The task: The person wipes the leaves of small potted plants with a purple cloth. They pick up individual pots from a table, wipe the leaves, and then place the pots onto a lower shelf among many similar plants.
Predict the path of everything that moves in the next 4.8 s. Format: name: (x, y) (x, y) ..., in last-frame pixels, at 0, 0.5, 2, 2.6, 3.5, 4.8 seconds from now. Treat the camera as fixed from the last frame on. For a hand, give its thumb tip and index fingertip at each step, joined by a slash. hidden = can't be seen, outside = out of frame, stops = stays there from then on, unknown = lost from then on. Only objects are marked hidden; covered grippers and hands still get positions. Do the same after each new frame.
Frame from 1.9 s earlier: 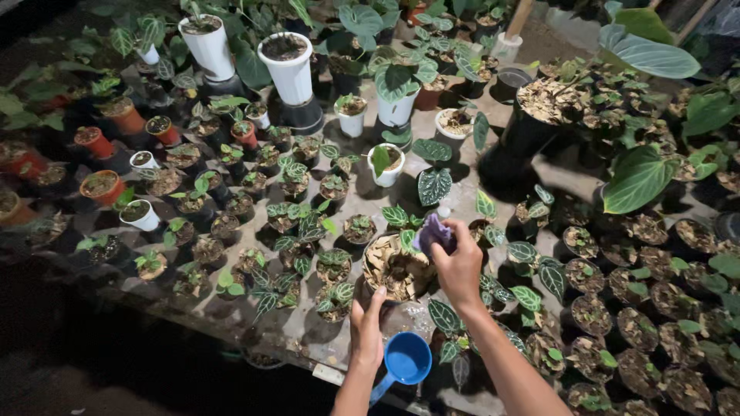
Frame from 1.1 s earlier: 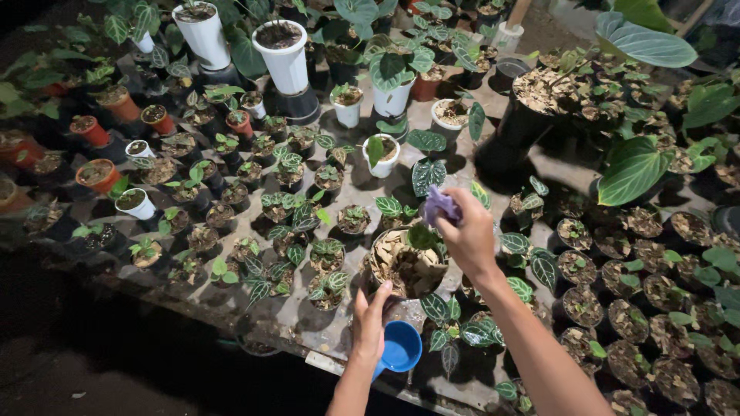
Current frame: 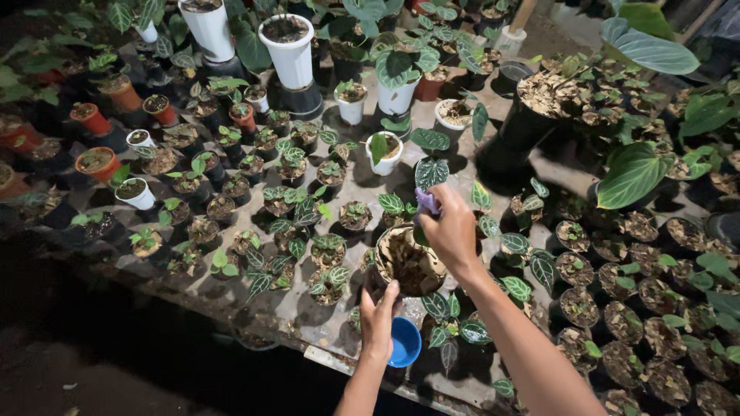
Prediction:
purple cloth: (427, 202) (461, 220) (461, 203) (463, 206) (443, 195) (459, 202)
right hand: (424, 213)/(430, 192) (460, 226)/(455, 215) (467, 205)/(462, 192) (466, 206)/(465, 194) (450, 196)/(443, 187) (459, 209)/(457, 195)

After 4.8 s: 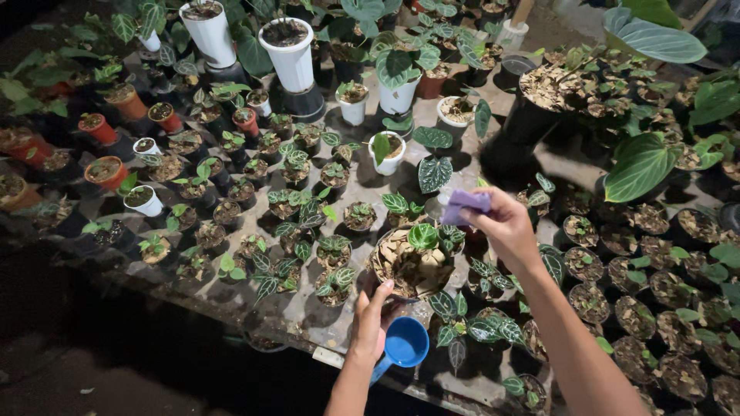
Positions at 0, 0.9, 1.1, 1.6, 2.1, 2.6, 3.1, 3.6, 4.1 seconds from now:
purple cloth: (465, 207) (444, 221) (465, 210) (470, 218) (467, 236) (437, 227) (449, 228) (453, 229) (458, 218)
left hand: (389, 283)/(387, 273) (391, 286)/(391, 271) (392, 286)/(388, 270) (396, 287)/(392, 275) (393, 286)/(388, 274) (391, 288)/(374, 274) (398, 285)/(378, 272) (398, 295)/(380, 277) (396, 301)/(380, 283)
right hand: (465, 214)/(463, 200) (454, 227)/(447, 213) (469, 216)/(470, 199) (474, 223)/(475, 209) (472, 244)/(478, 227) (437, 235)/(442, 221) (450, 241)/(456, 224) (456, 240)/(458, 223) (460, 225)/(466, 209)

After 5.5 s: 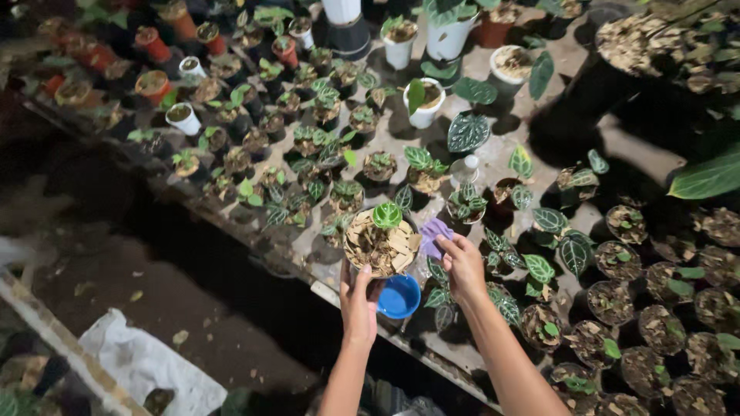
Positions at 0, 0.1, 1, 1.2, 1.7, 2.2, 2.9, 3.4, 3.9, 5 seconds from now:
small potted plant with one round leaf: (380, 242) (372, 252) (344, 306) (346, 304) (355, 287) (389, 267) (443, 259) (456, 252) (438, 301) outside
purple cloth: (434, 237) (426, 247) (393, 316) (397, 315) (365, 320) stops
left hand: (366, 269)/(352, 252) (359, 280)/(344, 262) (337, 333)/(321, 318) (341, 332)/(323, 316) (344, 319)/(329, 296) (361, 294)/(359, 274) (410, 259)/(410, 238) (412, 261)/(421, 251) (401, 330)/(397, 309) outside
right hand: (441, 237)/(439, 236) (433, 246)/(431, 242) (396, 313)/(398, 306) (400, 312)/(406, 301) (406, 272)/(391, 266) (435, 259)/(425, 254) (483, 279)/(483, 268) (505, 269)/(500, 256) (500, 304)/(483, 289) outside/(410, 415)

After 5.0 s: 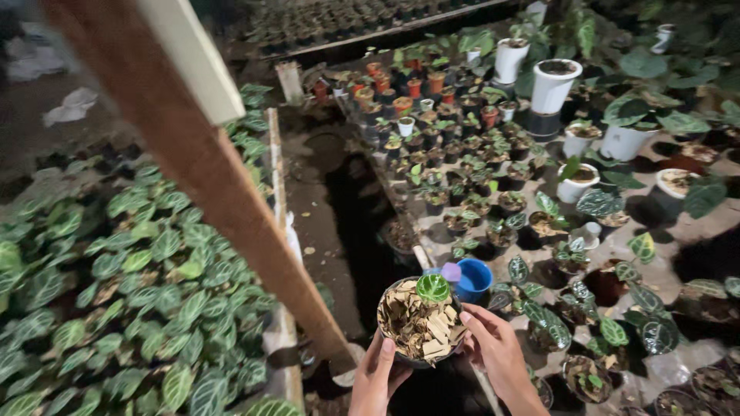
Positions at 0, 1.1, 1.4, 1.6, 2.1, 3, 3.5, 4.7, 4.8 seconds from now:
small potted plant with one round leaf: (421, 319) (340, 369) outside outside outside outside outside outside outside
left hand: (387, 341)/(384, 325) outside/(305, 405) outside outside outside outside outside outside outside
right hand: (467, 316)/(456, 308) (377, 337)/(362, 339) (364, 388)/(347, 389) outside outside outside outside outside outside

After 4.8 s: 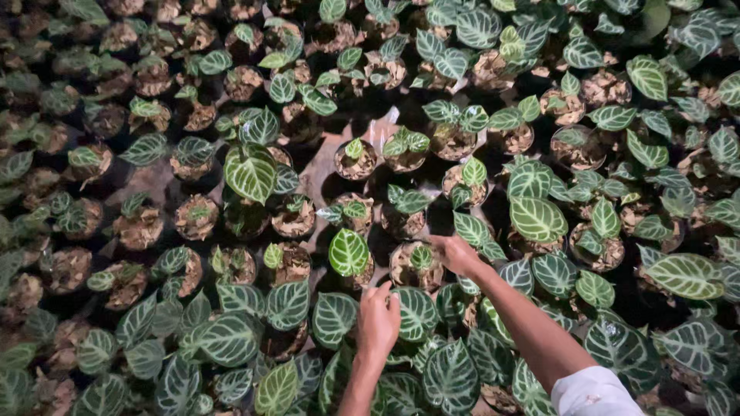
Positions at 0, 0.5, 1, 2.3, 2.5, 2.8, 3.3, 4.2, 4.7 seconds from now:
left hand: (394, 292)/(387, 281) (397, 296)/(391, 282) (396, 295)/(389, 283) outside outside outside (478, 379)/(478, 364) (450, 248)/(449, 244) (447, 244)/(446, 243)
right hand: (434, 254)/(427, 235) (426, 255)/(417, 243) (429, 248)/(435, 249) outside outside outside (511, 393)/(511, 376) (514, 248)/(514, 240) (525, 231)/(524, 226)

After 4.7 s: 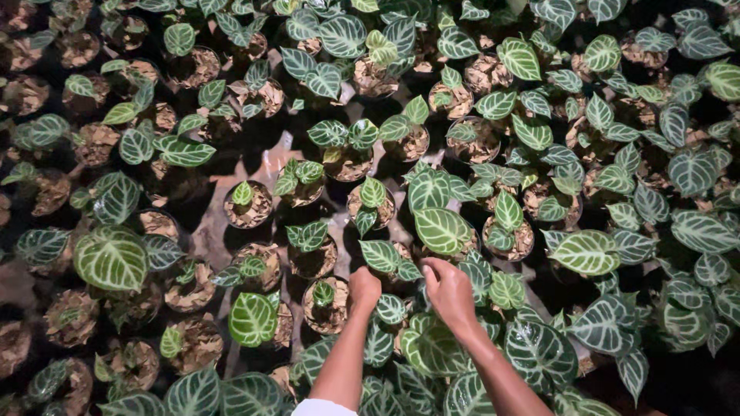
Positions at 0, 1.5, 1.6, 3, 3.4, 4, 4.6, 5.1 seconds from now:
small potted plant with two pointed veined leaves: (392, 263) (384, 343) (390, 358) outside outside outside outside outside
left hand: (368, 276)/(368, 275) (331, 364)/(329, 352) (337, 384)/(338, 367) outside outside outside outside outside
right hand: (426, 267)/(426, 260) (460, 387)/(437, 373) (463, 409)/(442, 404) outside outside outside outside outside

